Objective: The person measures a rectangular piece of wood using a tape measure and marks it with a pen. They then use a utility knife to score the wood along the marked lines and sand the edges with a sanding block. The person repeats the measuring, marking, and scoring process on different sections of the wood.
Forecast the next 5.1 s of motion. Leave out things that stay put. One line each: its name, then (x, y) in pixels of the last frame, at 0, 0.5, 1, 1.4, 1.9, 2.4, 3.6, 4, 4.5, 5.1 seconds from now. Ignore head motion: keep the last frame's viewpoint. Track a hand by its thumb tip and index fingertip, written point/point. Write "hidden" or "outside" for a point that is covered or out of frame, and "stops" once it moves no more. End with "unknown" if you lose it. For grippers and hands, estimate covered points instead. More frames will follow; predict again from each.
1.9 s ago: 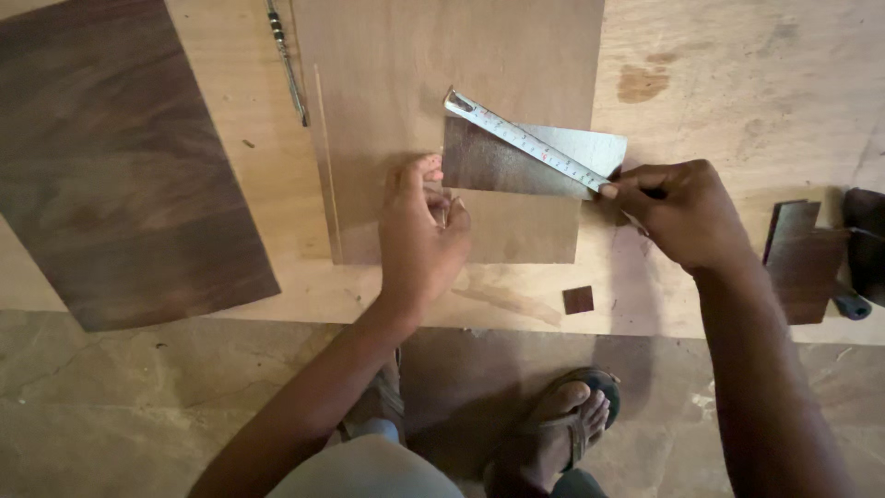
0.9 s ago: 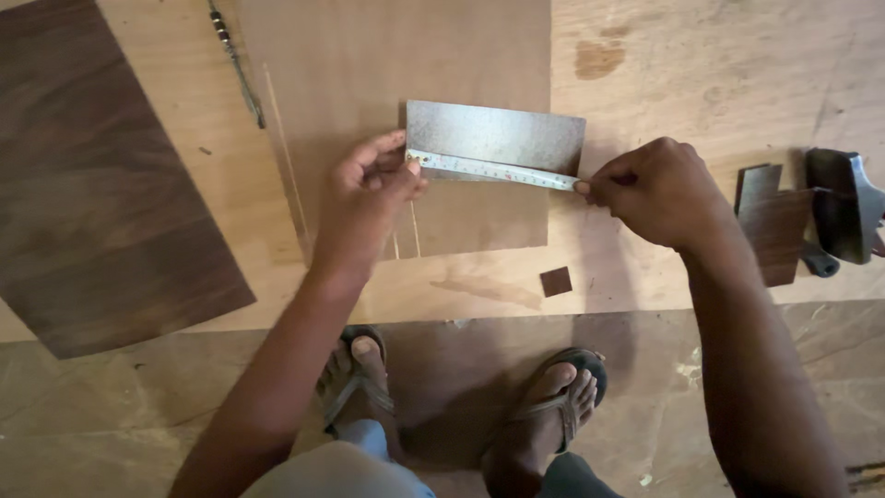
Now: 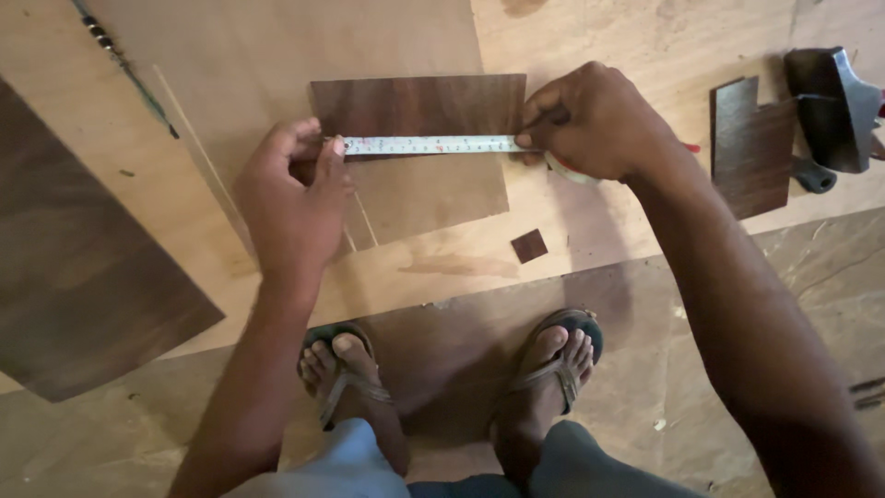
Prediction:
red tape measure: (449, 144) (446, 150) (441, 149) (442, 147) (433, 151) (433, 154) (495, 147) stops
rectangular dark laminate strip: (419, 116) (422, 126) (423, 120) (416, 121) (396, 122) (404, 128) (411, 118) stops
pen: (130, 72) (130, 72) (130, 72) (130, 72) (122, 88) (116, 101) (418, 134) (423, 149) (426, 162) (425, 163)
left hand: (335, 144)/(319, 126) (329, 146)/(319, 139) (325, 136)/(323, 136) (121, 112)/(99, 109) (84, 80)/(70, 82) (87, 61)/(77, 65) (471, 123)/(480, 111) (477, 148)/(476, 137) (476, 159)/(458, 143) (478, 154)/(456, 142)
right hand: (529, 140)/(526, 146) (529, 142)/(529, 148) (534, 132)/(533, 144) (522, 132)/(520, 144) (518, 137)/(507, 142) (518, 142)/(513, 142) (541, 138)/(521, 137) (537, 139)/(528, 145) stops

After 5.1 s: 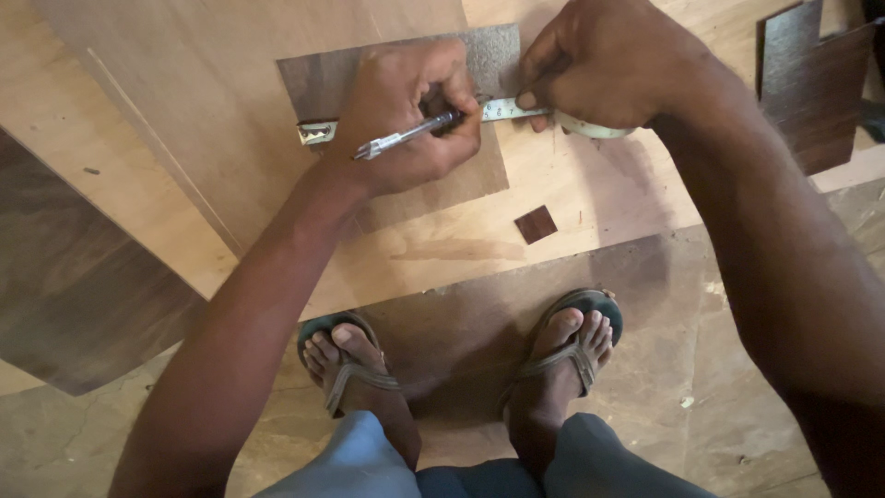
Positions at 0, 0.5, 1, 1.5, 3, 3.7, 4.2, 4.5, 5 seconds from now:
red tape measure: (503, 108) (503, 106) (504, 105) (501, 103) (500, 84) stops
rectangular dark laminate strip: (401, 83) (398, 83) (397, 83) (397, 80) (418, 118) (421, 121) (416, 120) stops
pen: (418, 130) (418, 128) (417, 128) (409, 107) (340, 151) (422, 89) (417, 97) stops
left hand: (479, 116)/(453, 103) (475, 116)/(451, 105) (476, 109)/(448, 99) (476, 86)/(452, 79) (437, 117)/(459, 130) (489, 91)/(466, 65) (481, 95)/(459, 73) (476, 94)/(454, 81) (478, 94)/(453, 84)
right hand: (540, 93)/(532, 104) (536, 98)/(522, 90) (527, 96)/(523, 84) (531, 96)/(531, 98) (533, 75)/(525, 68) (550, 67)/(536, 67) (539, 63)/(532, 69) (538, 60)/(530, 69) (534, 63)/(531, 78)

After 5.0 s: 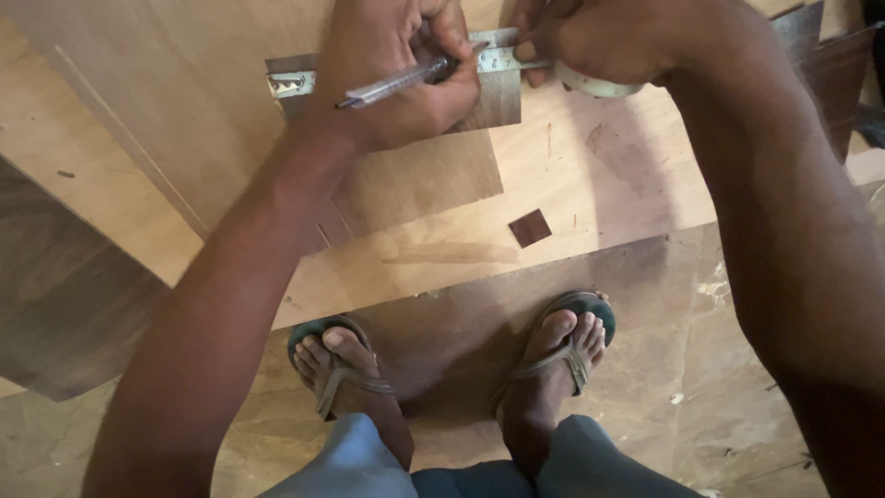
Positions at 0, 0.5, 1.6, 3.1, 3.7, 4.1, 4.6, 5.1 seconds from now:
red tape measure: (498, 59) (493, 59) (637, 57) (781, 56) stops
rectangular dark laminate strip: (401, 91) (395, 92) (381, 47) (381, 47) outside outside outside outside
pen: (409, 77) (403, 76) hidden (102, 162) outside (7, 114) (8, 121) outside
plywood board: (252, 66) (252, 66) (252, 66) outside outside outside outside outside
left hand: (470, 69)/(444, 57) (469, 65)/(448, 48) outside (156, 125)/(121, 136) (60, 68)/(71, 92) (69, 75)/(73, 94) (70, 80)/(79, 101) (62, 88)/(66, 109)
right hand: (527, 38)/(524, 55) (535, 37)/(530, 50) outside (485, 174)/(491, 151) outside outside outside outside

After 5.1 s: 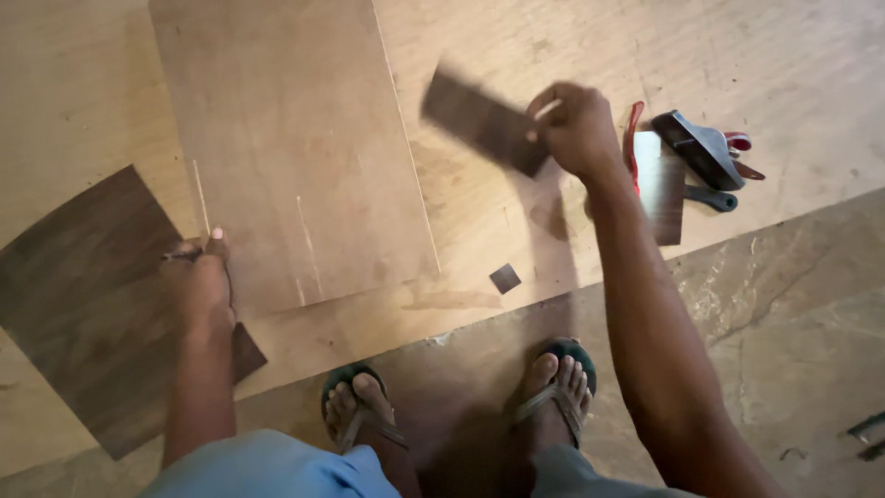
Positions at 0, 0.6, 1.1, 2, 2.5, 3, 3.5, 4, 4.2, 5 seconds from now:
rectangular dark laminate strip: (484, 120) (458, 156) stops
pen: (184, 255) (186, 287) (251, 318) (126, 115) (153, 123) (144, 121) (131, 126) (118, 130) (116, 126) (171, 107)
plywood board: (293, 145) (275, 170) (289, 167) (300, 144) (309, 143) (309, 142) (307, 144) (307, 143) (306, 144) (330, 131)
left hand: (220, 232)/(219, 244) (223, 264)/(217, 267) (242, 287)/(238, 293) (158, 84)/(150, 71) (183, 87)/(160, 62) (173, 91)/(154, 69) (162, 95)/(148, 80) (151, 93)/(145, 79) (149, 92)/(142, 80) (197, 89)/(166, 65)
right hand: (531, 135)/(535, 117) (500, 175)/(502, 155) (456, 278)/(476, 221) (471, 273)/(480, 226) (475, 274)/(481, 230) (474, 272)/(482, 231) (477, 275)/(483, 231) (475, 275)/(483, 231) (475, 273)/(484, 231) (483, 279)/(489, 234)

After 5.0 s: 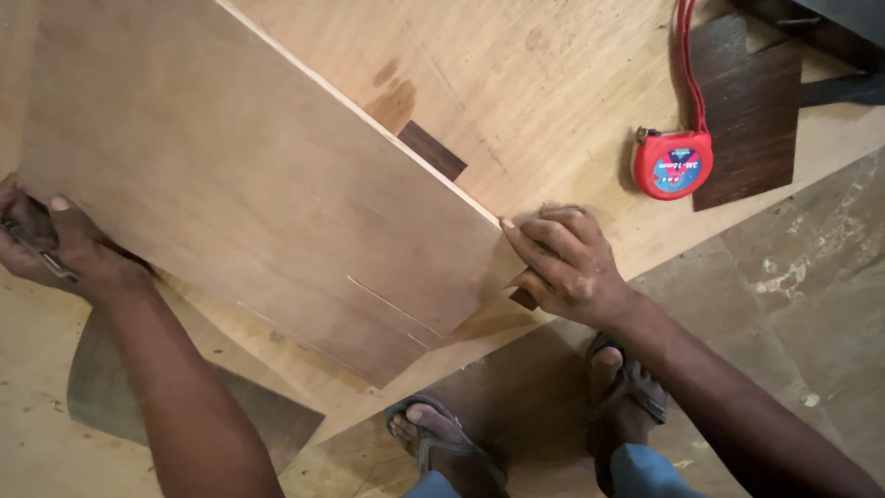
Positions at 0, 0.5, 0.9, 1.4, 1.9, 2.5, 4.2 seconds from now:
pen: (42, 255) (40, 258) (42, 254) (43, 252) (120, 205) outside outside
plywood board: (242, 173) (243, 175) (236, 175) (220, 192) (131, 246) (200, 194) outside
dark-handled utility knife: (841, 91) (841, 91) (841, 91) (841, 91) (841, 91) (841, 91) (517, 161)
left hand: (63, 198)/(17, 178) (69, 199)/(26, 171) (62, 197)/(24, 172) (49, 204)/outside (120, 174)/(38, 141) outside (354, 135)/(279, 99)
right hand: (519, 275)/(508, 224) (516, 276)/(506, 225) (514, 287)/(505, 219) (451, 226)/(486, 197) (460, 203)/(494, 182) (453, 188)/(494, 158) (571, 197)/(550, 151)

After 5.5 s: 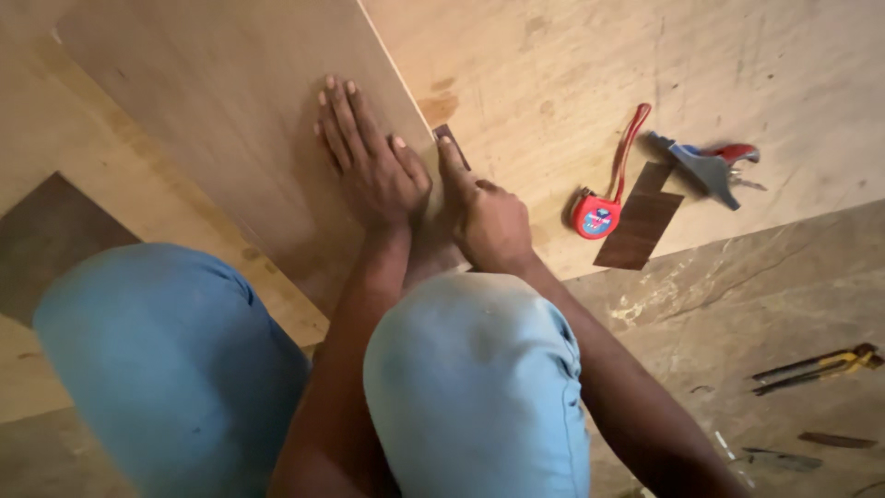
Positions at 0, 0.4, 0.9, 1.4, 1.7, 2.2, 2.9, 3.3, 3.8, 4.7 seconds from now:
dark-handled utility knife: (454, 163) (454, 169) (457, 159) (449, 153) (464, 200) (459, 156) (454, 146) (462, 175) (499, 160) (484, 110)
left hand: (394, 135)/(348, 83) (390, 133)/(345, 80) (391, 137)/(346, 84) (389, 128)/(345, 76) (389, 129)/(340, 79) (393, 129)/(348, 77) (397, 123)/(348, 67) (387, 120)/(334, 62) (386, 113)/(335, 55) (389, 95)/(329, 26)
right hand: (461, 200)/(447, 135) (461, 217)/(452, 150) (472, 211)/(463, 149) (459, 200)/(448, 135) (467, 241)/(465, 175) (473, 198)/(462, 136) (468, 195)/(454, 127) (465, 234)/(470, 164) (514, 180)/(507, 153) (477, 133)/(501, 105)

